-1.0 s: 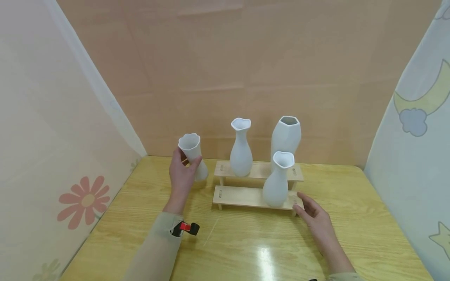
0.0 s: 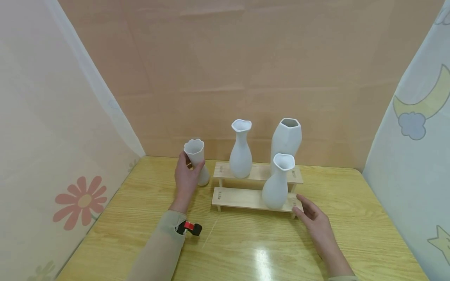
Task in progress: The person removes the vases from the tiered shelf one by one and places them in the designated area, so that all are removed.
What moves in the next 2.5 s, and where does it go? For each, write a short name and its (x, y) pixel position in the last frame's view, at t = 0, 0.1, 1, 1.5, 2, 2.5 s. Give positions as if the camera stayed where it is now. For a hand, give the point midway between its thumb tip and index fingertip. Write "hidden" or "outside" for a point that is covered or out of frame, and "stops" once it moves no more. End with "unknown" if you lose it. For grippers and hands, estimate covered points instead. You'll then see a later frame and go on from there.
left hand: (199, 156) (199, 156) (198, 155) (192, 153) (197, 151) (227, 160)

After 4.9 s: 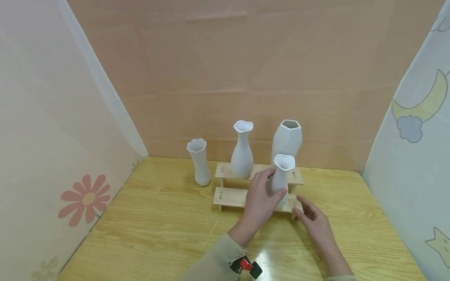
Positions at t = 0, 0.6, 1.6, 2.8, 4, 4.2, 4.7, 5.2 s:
small white bulb vase with flared lip: (279, 181) (279, 181) (267, 185) (198, 181) (178, 168) (179, 168) (181, 164) (181, 164)
left hand: (286, 181) (285, 181) (273, 187) (201, 181) (177, 167) (178, 165) (180, 163) (182, 162)

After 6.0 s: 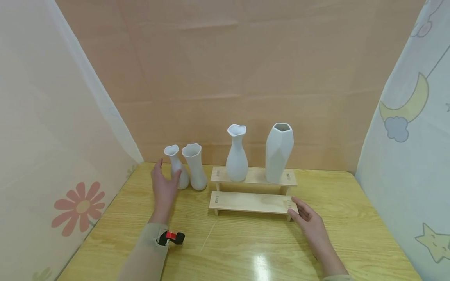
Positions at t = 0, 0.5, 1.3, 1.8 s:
left hand: (171, 166) (169, 161) (203, 154) (225, 152)

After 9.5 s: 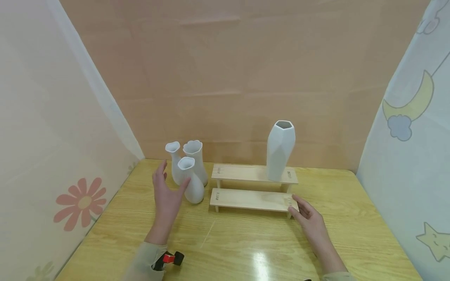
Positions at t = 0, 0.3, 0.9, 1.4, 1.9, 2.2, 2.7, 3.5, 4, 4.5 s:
left hand: (179, 171) (183, 163) (222, 151) (254, 149) (273, 145) (279, 145) stops

